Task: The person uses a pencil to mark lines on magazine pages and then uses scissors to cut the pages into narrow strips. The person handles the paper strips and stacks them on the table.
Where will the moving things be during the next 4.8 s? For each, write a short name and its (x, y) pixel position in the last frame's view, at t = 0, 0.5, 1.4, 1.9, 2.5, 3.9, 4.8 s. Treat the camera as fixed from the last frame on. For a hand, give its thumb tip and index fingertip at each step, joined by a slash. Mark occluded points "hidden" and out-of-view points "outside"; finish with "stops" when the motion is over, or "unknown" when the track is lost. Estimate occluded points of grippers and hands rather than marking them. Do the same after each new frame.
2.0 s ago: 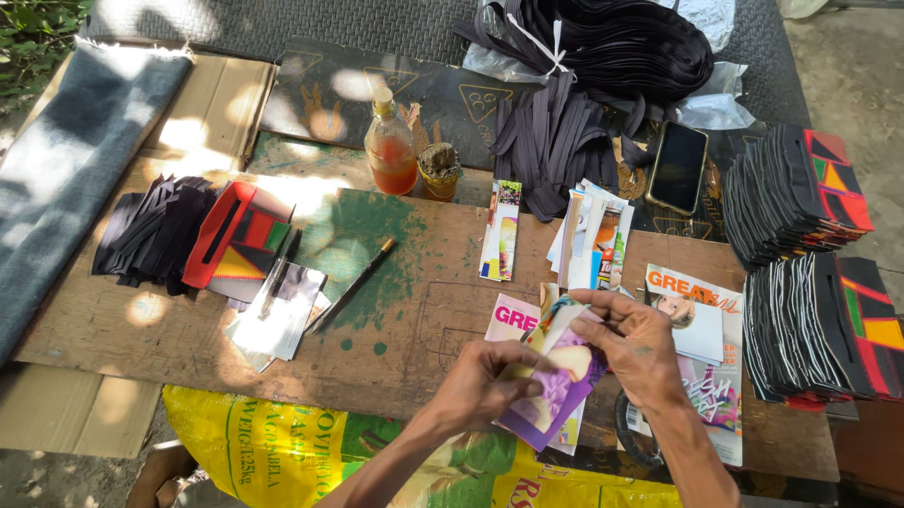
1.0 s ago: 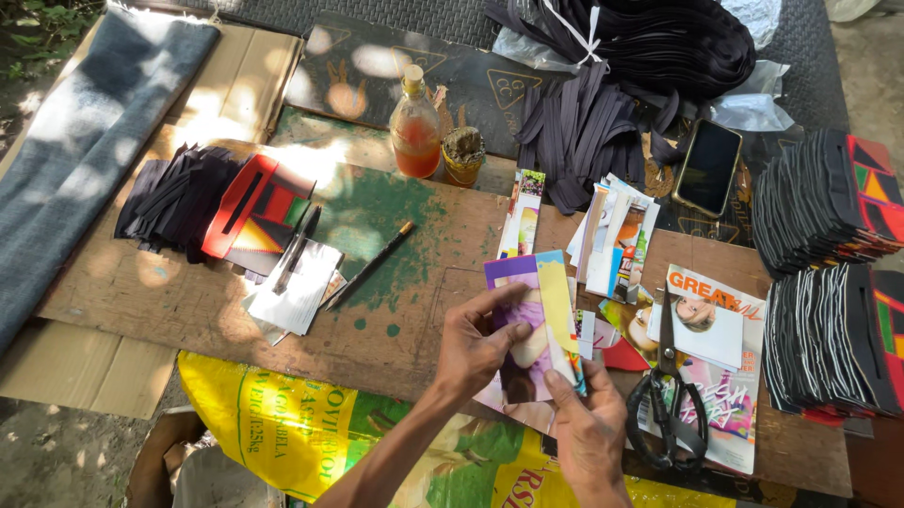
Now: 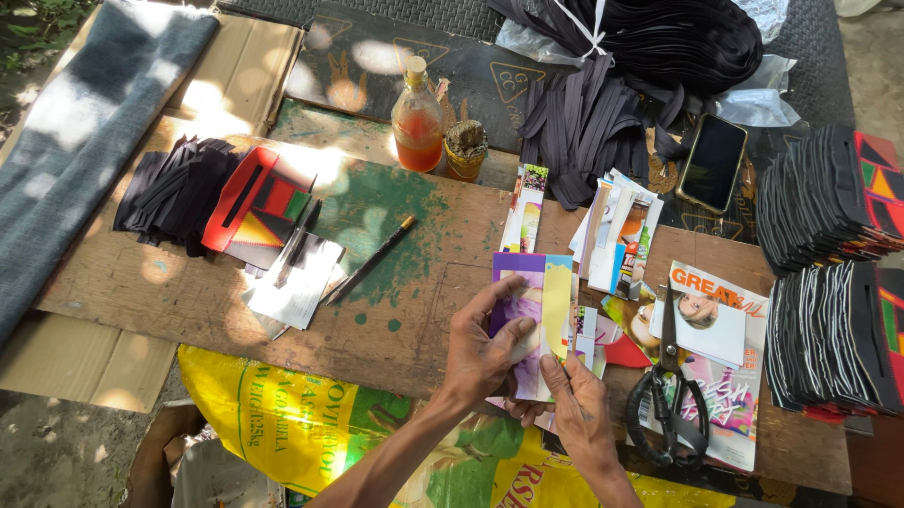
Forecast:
stack of magazine cuttings with purple top sheet: (535, 326) (536, 334) (544, 313) (530, 267) (531, 248) (551, 293) (556, 294)
large black-handled scissors: (668, 373) (668, 373) (668, 373) (674, 380) (614, 426) (634, 337) (624, 343)
left hand: (529, 323)/(521, 280) (541, 335)/(525, 287) (537, 345)/(535, 289) (522, 298)/(518, 241) (525, 294)/(517, 224) (527, 332)/(541, 271) (540, 330)/(546, 272)
right hand: (546, 360)/(528, 366) (536, 368)/(538, 350) (577, 387)/(580, 371) (673, 425)/(698, 404) (582, 468)/(585, 463) (565, 362)/(578, 346) (560, 367)/(580, 354)

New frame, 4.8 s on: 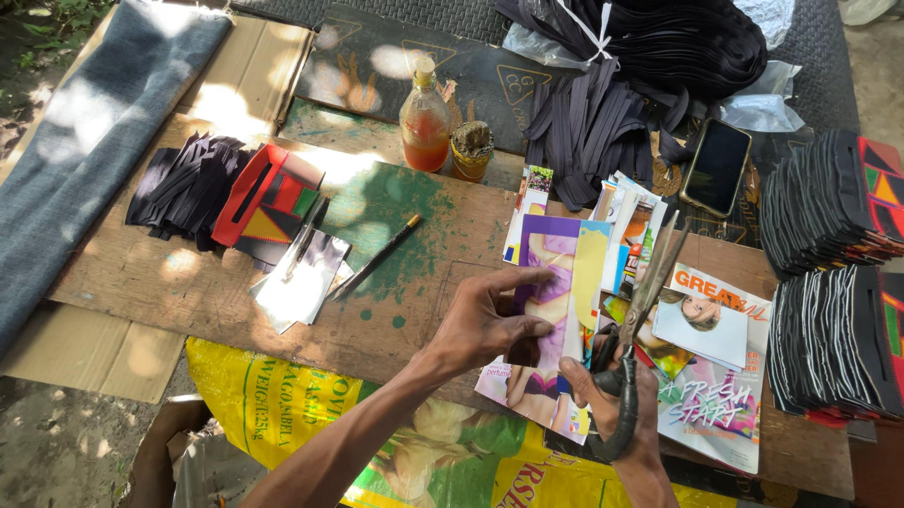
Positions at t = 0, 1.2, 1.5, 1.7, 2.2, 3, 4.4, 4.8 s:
stack of magazine cuttings with purple top sheet: (562, 292) (541, 233) (554, 252) (558, 261) (559, 263) (557, 265) (554, 266) (561, 290)
large black-handled scissors: (630, 336) (566, 419) (560, 413) (564, 407) stops
left hand: (545, 327)/(552, 270) (540, 273)/(535, 216) (550, 294)/(549, 237) (555, 301)/(553, 243) (554, 302)/(553, 244) (555, 303)/(554, 244) (551, 305)/(551, 249) (556, 330)/(554, 261)
right hand: (565, 365)/(585, 352) (522, 472)/(547, 457) (522, 456)/(544, 444) (521, 444)/(539, 437) (525, 441)/(539, 442) (529, 436)/(540, 445) (524, 435)/(546, 456) (524, 434)/(540, 450)

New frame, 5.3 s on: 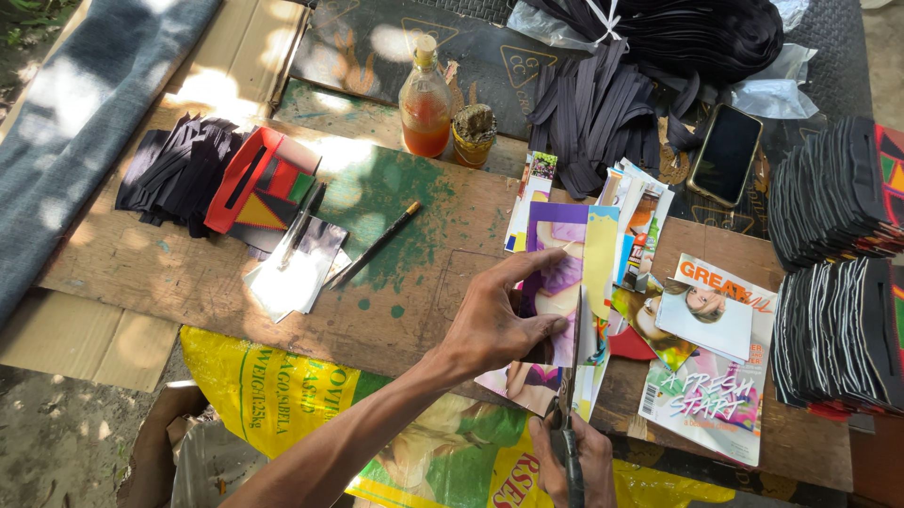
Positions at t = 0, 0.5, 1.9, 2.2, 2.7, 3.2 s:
stack of magazine cuttings with purple top sheet: (569, 284) (570, 285) (575, 310) (575, 312) (573, 316) (578, 343)
large black-handled scissors: (565, 398) (565, 400) (570, 407) (570, 407) (570, 406) (583, 418)
left hand: (565, 323)/(561, 248) (564, 325)/(561, 250) (567, 339)/(572, 270) (567, 340)/(570, 271) (560, 327)/(565, 276) (572, 356)/(581, 291)
right hand: (533, 423)/(542, 440) (532, 425)/(544, 443) (534, 420)/(546, 435) (536, 421)/(546, 438) (523, 429)/(545, 440) (537, 423)/(540, 405)

